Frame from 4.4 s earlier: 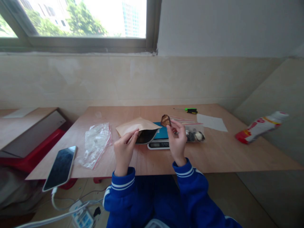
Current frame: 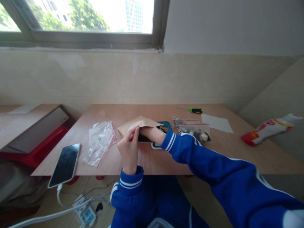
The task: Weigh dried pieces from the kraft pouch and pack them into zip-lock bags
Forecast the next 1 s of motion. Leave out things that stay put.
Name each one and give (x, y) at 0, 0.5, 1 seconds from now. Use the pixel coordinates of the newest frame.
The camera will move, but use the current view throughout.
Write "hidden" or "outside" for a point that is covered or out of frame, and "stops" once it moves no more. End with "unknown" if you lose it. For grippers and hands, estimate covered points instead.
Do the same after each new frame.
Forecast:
dark dried slice: hidden (149, 128) (162, 123)

